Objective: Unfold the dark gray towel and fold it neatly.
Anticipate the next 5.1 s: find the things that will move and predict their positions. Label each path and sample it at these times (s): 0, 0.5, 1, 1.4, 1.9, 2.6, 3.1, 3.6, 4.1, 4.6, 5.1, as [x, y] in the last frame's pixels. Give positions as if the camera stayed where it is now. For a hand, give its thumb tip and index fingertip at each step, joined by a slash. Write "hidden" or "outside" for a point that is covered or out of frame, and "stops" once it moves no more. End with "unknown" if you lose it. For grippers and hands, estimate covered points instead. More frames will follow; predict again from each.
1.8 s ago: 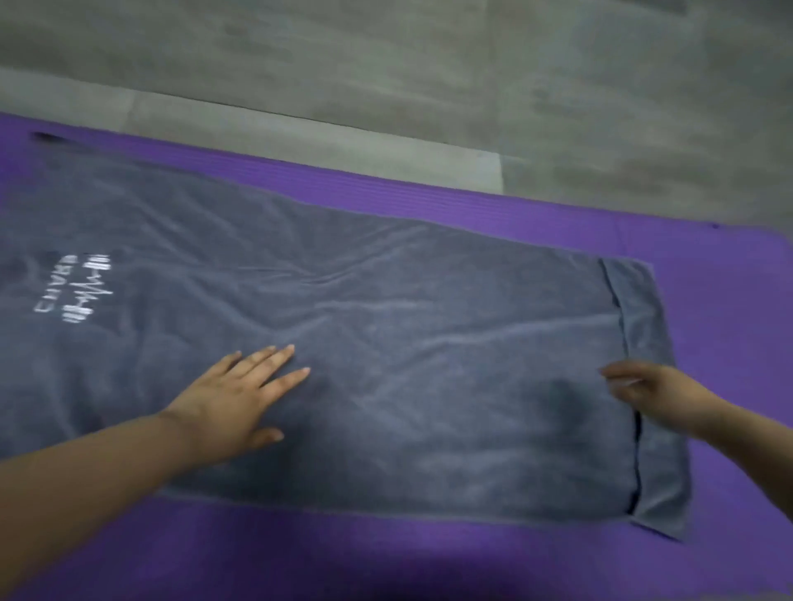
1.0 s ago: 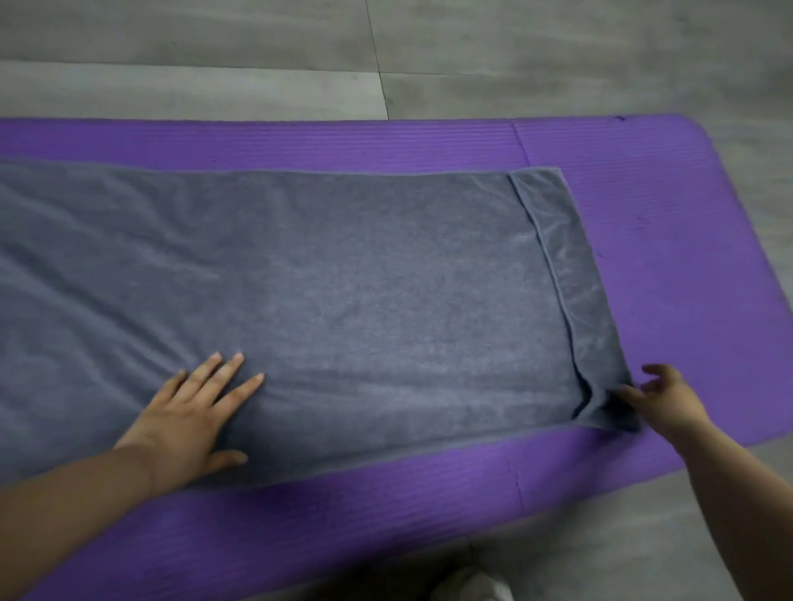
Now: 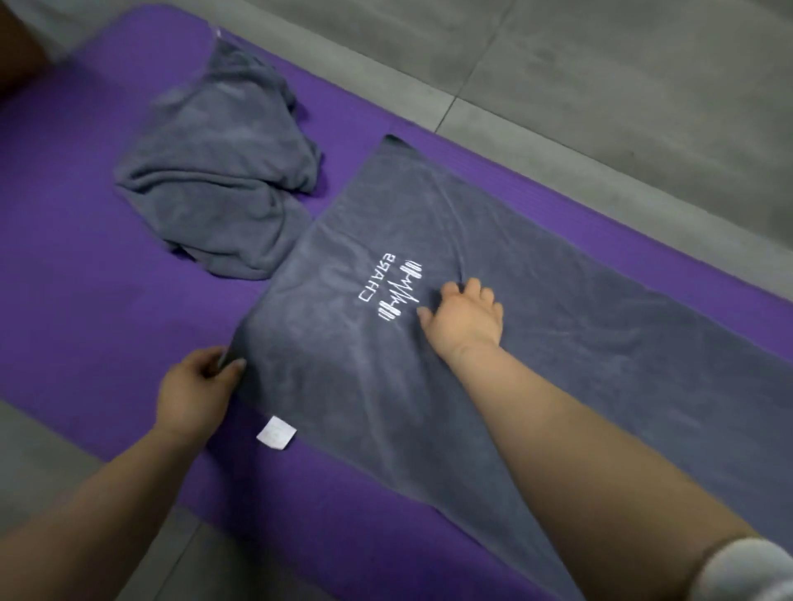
dark gray towel with white logo: [607, 403] [611, 371] outside outside outside outside outside outside outside outside outside
left hand: [241, 358]/[234, 345] [384, 398]/[394, 405] outside outside outside outside outside outside outside outside outside/[725, 496]
right hand: [423, 305]/[445, 289] [378, 236]/[370, 247] outside outside outside outside outside outside outside outside outside

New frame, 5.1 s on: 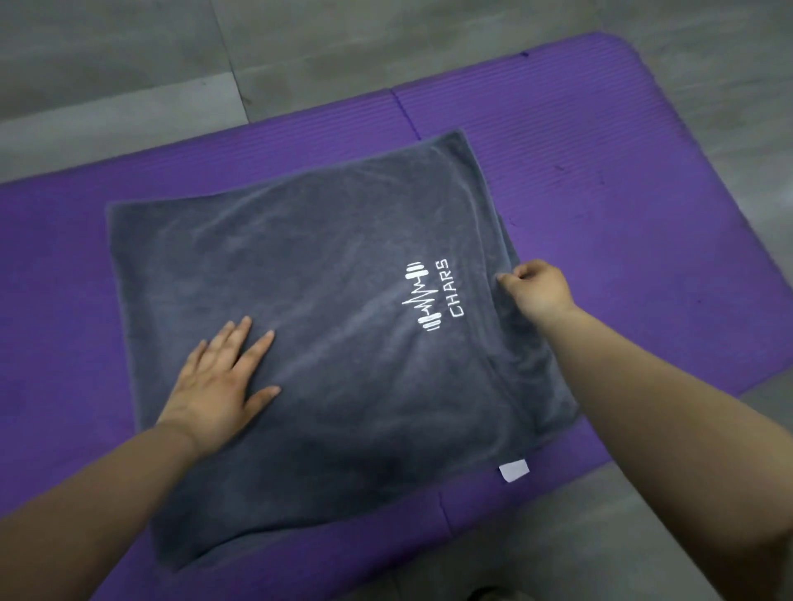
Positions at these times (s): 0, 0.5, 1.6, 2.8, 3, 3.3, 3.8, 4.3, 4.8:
dark gray towel with white logo: [328, 335] [334, 339] [331, 361] [335, 277] [335, 277] [334, 284] [354, 342] stops
left hand: [280, 386]/[260, 343] [239, 540]/[226, 497] [90, 570]/[90, 575] [115, 215]/[98, 190] [144, 249]/[92, 230] [172, 369]/[139, 364] [215, 309]/[204, 289] [238, 275]/[238, 271] [149, 354]/[141, 361]
right hand: [495, 273]/[501, 280] [538, 339]/[559, 341] [554, 460]/[559, 470] [508, 172]/[509, 185] [484, 215]/[522, 189] [504, 287]/[537, 271] [476, 294]/[477, 281] [397, 240]/[398, 232] [357, 333]/[355, 312]

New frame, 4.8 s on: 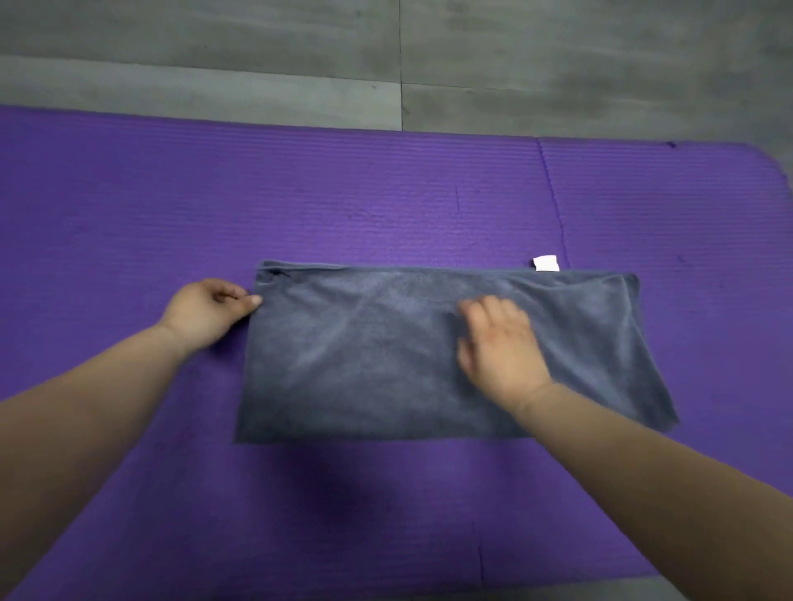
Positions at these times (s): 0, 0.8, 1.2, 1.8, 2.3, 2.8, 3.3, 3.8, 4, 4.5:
dark gray towel with white logo: [446, 353] [449, 352] [463, 354] [582, 366] [558, 362] [439, 382] [448, 369] [460, 409] [459, 397] [455, 387]
left hand: [260, 303]/[253, 307] [273, 268]/[280, 253] [302, 232]/[282, 229] [638, 237]/[637, 248] [507, 311]/[482, 278] [342, 409]/[320, 360] [329, 422]/[346, 410] [413, 456]/[406, 349] [426, 376]/[391, 305] [411, 349]/[409, 295]
right hand: [461, 350]/[460, 329] [300, 448]/[307, 441] [346, 398]/[348, 381] [610, 435]/[626, 414] [657, 396]/[667, 395] [500, 353]/[511, 313] [478, 481]/[466, 451] [538, 427]/[549, 429] [549, 408]/[556, 413] [501, 369]/[527, 310]

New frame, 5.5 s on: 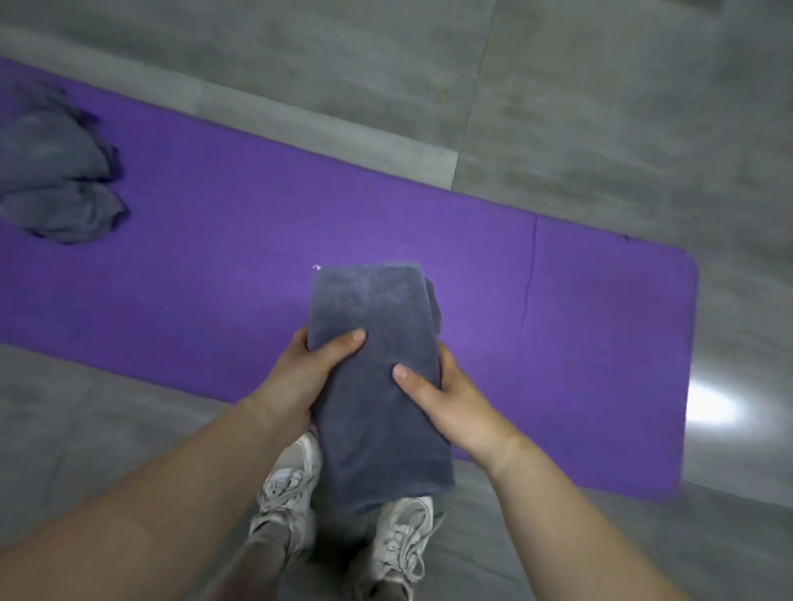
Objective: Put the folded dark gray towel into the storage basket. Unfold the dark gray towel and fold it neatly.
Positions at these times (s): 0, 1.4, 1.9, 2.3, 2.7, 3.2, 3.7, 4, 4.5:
dark gray towel with white logo: [378, 378] hidden outside outside outside outside outside outside hidden

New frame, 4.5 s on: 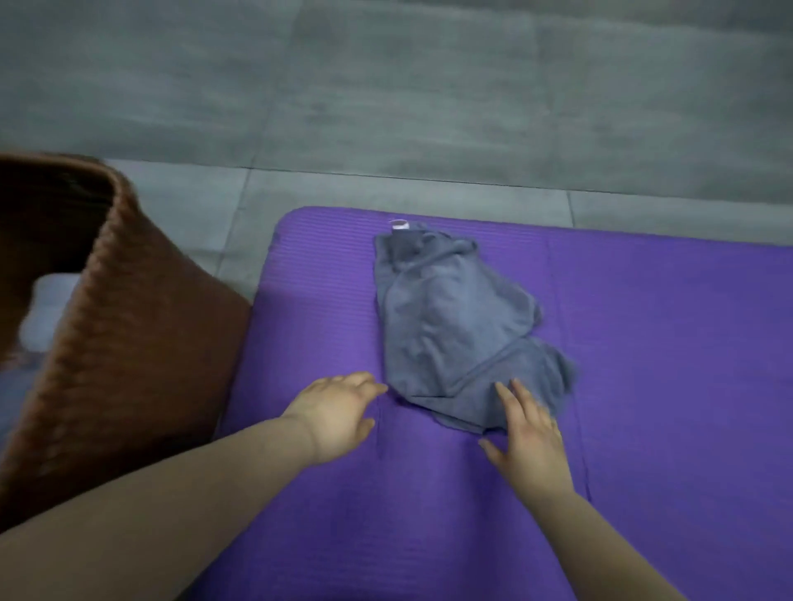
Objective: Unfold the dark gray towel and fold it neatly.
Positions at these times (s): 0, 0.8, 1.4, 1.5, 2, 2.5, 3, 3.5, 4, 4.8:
dark gray towel with white logo: [465, 328] [487, 341] hidden hidden hidden hidden hidden hidden hidden outside
left hand: [379, 409]/[393, 369] [421, 279]/[433, 278] unknown
right hand: [474, 479]/[488, 413] [580, 305]/[593, 318] unknown

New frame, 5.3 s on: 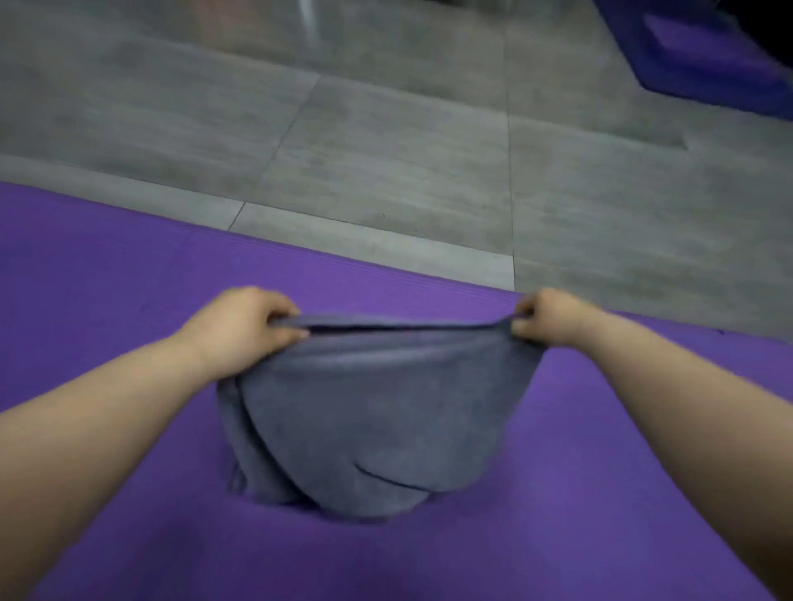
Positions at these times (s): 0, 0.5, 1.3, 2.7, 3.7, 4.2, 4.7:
dark gray towel with white logo: [378, 409] [407, 316] [402, 425] [404, 443] [408, 438] [424, 443] [441, 440]
left hand: [307, 325]/[301, 330] [295, 314]/[305, 288] [309, 556]/[331, 472] [356, 461]/[354, 383] [399, 430]/[390, 372] [410, 436]/[406, 376] [438, 454]/[439, 390]
right hand: [514, 327]/[526, 338] [593, 318]/[598, 327] [589, 464]/[623, 476] [515, 416]/[519, 392] [613, 359]/[643, 340] [672, 452]/[677, 463] outside

